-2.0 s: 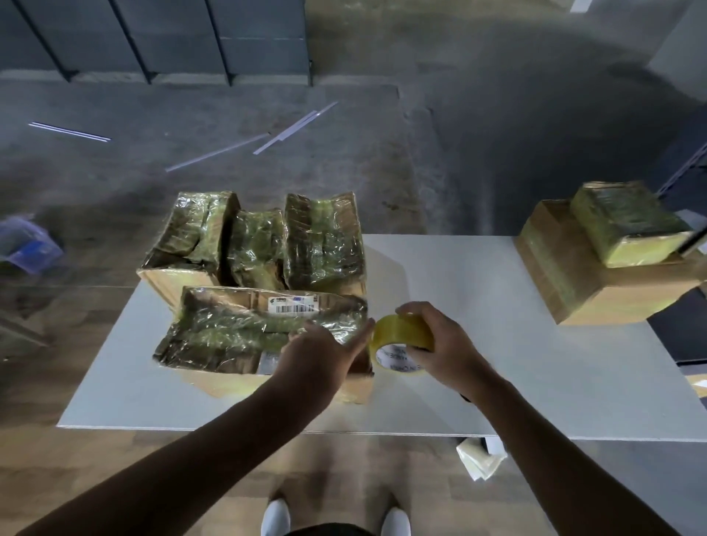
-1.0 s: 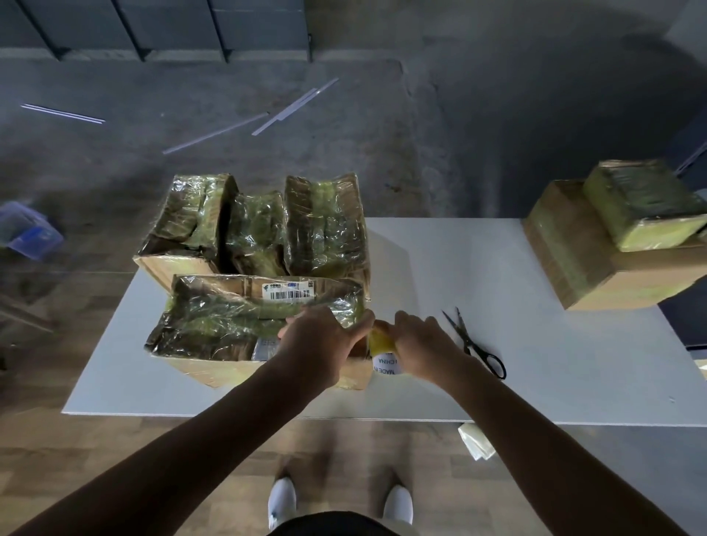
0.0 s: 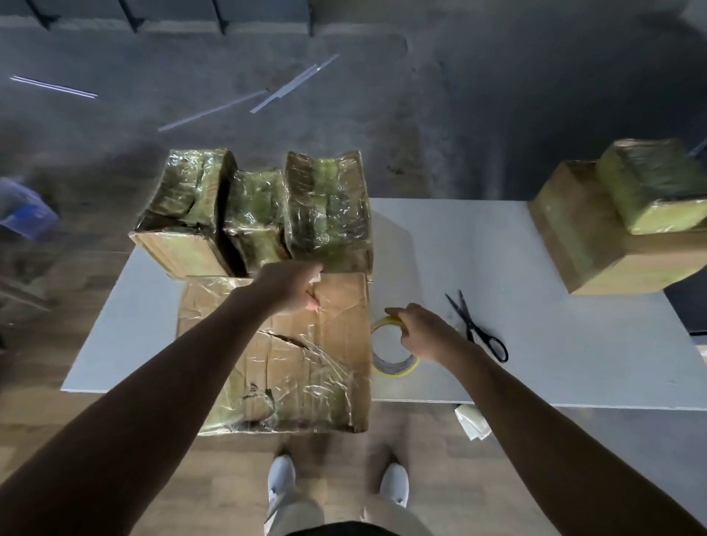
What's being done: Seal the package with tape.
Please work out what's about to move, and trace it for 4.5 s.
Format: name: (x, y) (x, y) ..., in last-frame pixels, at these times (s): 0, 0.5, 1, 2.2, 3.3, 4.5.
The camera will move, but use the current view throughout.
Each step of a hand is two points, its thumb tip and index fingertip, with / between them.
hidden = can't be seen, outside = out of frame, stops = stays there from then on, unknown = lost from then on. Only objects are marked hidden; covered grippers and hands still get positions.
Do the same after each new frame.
wide flat taped cardboard box with barcode label: (276, 354) (281, 338) (281, 339) (275, 336) stops
yellowish packing tape roll: (393, 346) (388, 341) (404, 347) (391, 328) (389, 325) (415, 334)
black scissors: (477, 328) (477, 328) (477, 328) (473, 316) (423, 307) (403, 310)
left hand: (318, 303)/(317, 271) (322, 292)/(325, 260) (319, 293)/(317, 259) (450, 331)/(452, 326) (391, 352)/(394, 351) (400, 350)/(411, 351)
right hand: (404, 328)/(384, 306) (405, 337)/(398, 316) (426, 333)/(396, 316) (471, 327)/(473, 320) (429, 323)/(442, 325) (409, 313)/(420, 302)

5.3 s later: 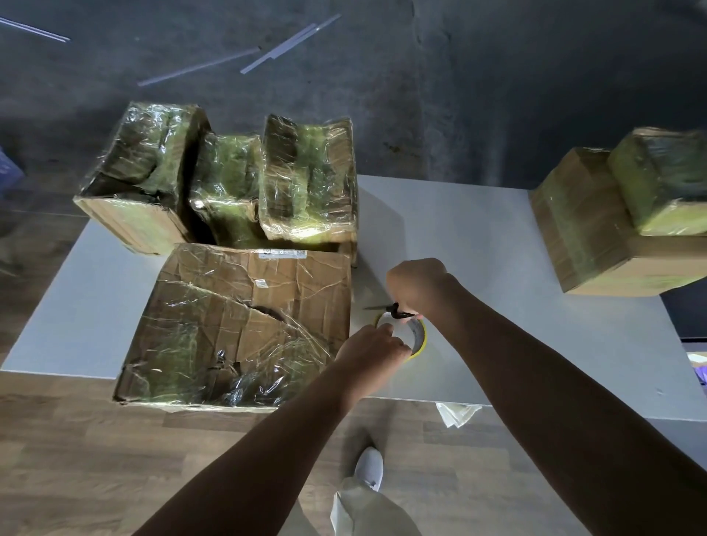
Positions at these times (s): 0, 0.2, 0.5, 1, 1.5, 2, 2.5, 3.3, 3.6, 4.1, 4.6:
wide flat taped cardboard box with barcode label: (241, 326) (241, 326) (241, 326) (241, 326) (241, 326) (246, 324) (243, 324) (230, 326) (211, 327) (214, 333) (247, 346)
black scissors: (393, 311) (402, 313) (429, 298) (443, 313) (433, 315) (422, 321) stops
left hand: (382, 348)/(395, 352) (382, 351)/(393, 350) (387, 349)/(395, 346) (395, 347)/(404, 340) (399, 343)/(403, 341) (334, 297)/(331, 288) (322, 297)/(329, 284) (187, 276)/(148, 237) (158, 301)/(110, 246) (155, 315)/(124, 258) (188, 283)/(163, 245)
right hand: (411, 299)/(411, 299) (418, 303)/(420, 302) (439, 305)/(444, 304) (455, 327)/(457, 317) (440, 330)/(447, 315) (353, 265)/(348, 280) (341, 287)/(346, 305) (324, 273)/(340, 277) (303, 287)/(332, 232) (205, 283)/(235, 264) (282, 276)/(307, 268)

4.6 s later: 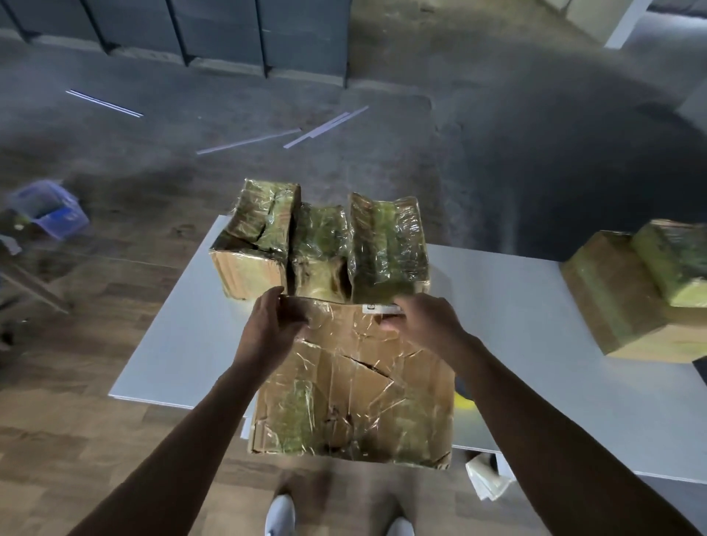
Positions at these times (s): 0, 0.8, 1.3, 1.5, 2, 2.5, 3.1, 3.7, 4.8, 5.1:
yellowish packing tape roll: (464, 393) (464, 393) (464, 393) (464, 393) (464, 393) (464, 393) (464, 393) (471, 383) (436, 324) (422, 326)
left hand: (303, 325)/(284, 293) (366, 371)/(373, 341) (359, 382)/(365, 361) (354, 383)/(367, 359) (356, 402)/(365, 353) (363, 368)/(370, 334) (372, 372)/(379, 342) (454, 375)/(457, 367) (403, 318)/(411, 322) (393, 315)/(390, 320)
right hand: (380, 324)/(400, 318) (381, 352)/(379, 313) (382, 349)/(377, 312) (377, 351)/(377, 312) (384, 350)/(377, 312) (384, 341)/(375, 312) (411, 334)/(401, 315) (485, 375)/(490, 368) (443, 337)/(452, 305) (429, 341)/(438, 306)

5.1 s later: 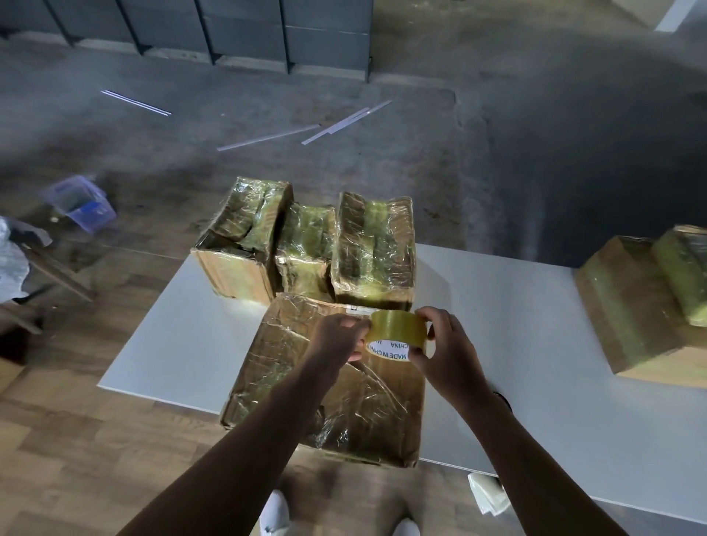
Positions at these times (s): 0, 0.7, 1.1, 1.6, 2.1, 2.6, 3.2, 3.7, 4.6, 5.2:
yellowish packing tape roll: (394, 335) (335, 338) (293, 342) (275, 343) (271, 339) (273, 342) (274, 344) (271, 339) (321, 369) (331, 366)
left hand: (367, 322)/(365, 327) (301, 318)/(301, 324) (268, 302)/(259, 313) (252, 301)/(244, 310) (254, 305)/(244, 315) (265, 315)/(256, 330) (270, 332)/(279, 337) (271, 318)/(266, 320) (291, 328)/(261, 317) (310, 380)/(301, 341)
right hand: (405, 351)/(416, 314) (340, 349)/(340, 309) (301, 356)/(306, 311) (280, 336)/(285, 316) (274, 334)/(282, 318) (276, 339)/(283, 320) (279, 341)/(284, 322) (283, 347)/(281, 316) (327, 367)/(321, 335) (338, 384)/(328, 343)

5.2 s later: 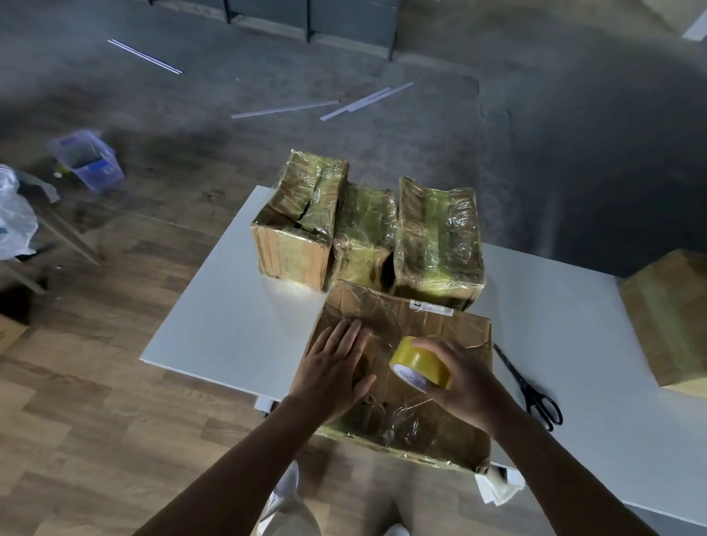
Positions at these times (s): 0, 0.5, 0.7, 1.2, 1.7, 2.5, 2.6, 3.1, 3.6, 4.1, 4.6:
wide flat taped cardboard box with barcode label: (395, 374) (394, 375) (393, 374) (394, 375) (394, 376) (397, 374) (397, 374) (399, 375) (405, 378) (412, 379) (462, 361)
yellowish packing tape roll: (420, 364) (438, 381) (437, 379) (452, 381) (482, 400) (539, 449) (528, 450) (501, 446) (502, 449) (512, 440) (544, 356)
left hand: (373, 373)/(360, 331) (387, 373)/(386, 333) (385, 379)/(379, 357) (394, 383)/(404, 343) (409, 386)/(412, 345) (422, 401)/(437, 365) (426, 400)/(436, 363) (462, 423)/(471, 389) (478, 455)/(475, 404) (460, 449)/(503, 410) (485, 405)/(480, 338)
right hand: (413, 380)/(407, 338) (427, 375)/(422, 344) (426, 376)/(422, 345) (450, 401)/(441, 355) (472, 398)/(459, 368) (521, 436)/(510, 401) (514, 444)/(501, 408) (497, 443)/(489, 412) (495, 446)/(487, 410) (509, 436)/(490, 405) (542, 353)/(529, 300)

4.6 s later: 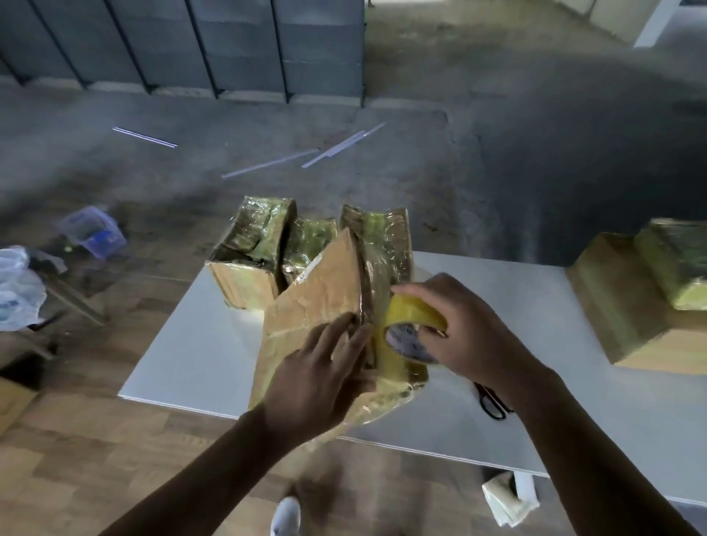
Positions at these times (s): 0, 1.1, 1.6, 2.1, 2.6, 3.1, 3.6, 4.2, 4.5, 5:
wide flat taped cardboard box with barcode label: (334, 337) (281, 324) (263, 334) (260, 334) (255, 335) (311, 356) (340, 365) (345, 368) stops
yellowish packing tape roll: (413, 328) (353, 317) (329, 322) (336, 364) (323, 367) (333, 351) (298, 376) (369, 385) (361, 385) (417, 380)
left hand: (374, 378)/(365, 321) (269, 377)/(262, 310) (288, 410)/(282, 322) (285, 396)/(271, 328) (257, 365)/(271, 328) (275, 393)/(262, 351) (262, 424)/(276, 377) (270, 425)/(277, 397) (308, 432)/(317, 400) (311, 436)/(328, 382)
right hand: (414, 326)/(393, 283) (356, 305)/(317, 281) (340, 333)/(311, 286) (342, 362)/(310, 333) (327, 361)/(298, 328) (337, 356)/(315, 318) (310, 382)/(280, 349) (375, 392)/(348, 361) (371, 398)/(349, 357) (428, 399)/(398, 356)

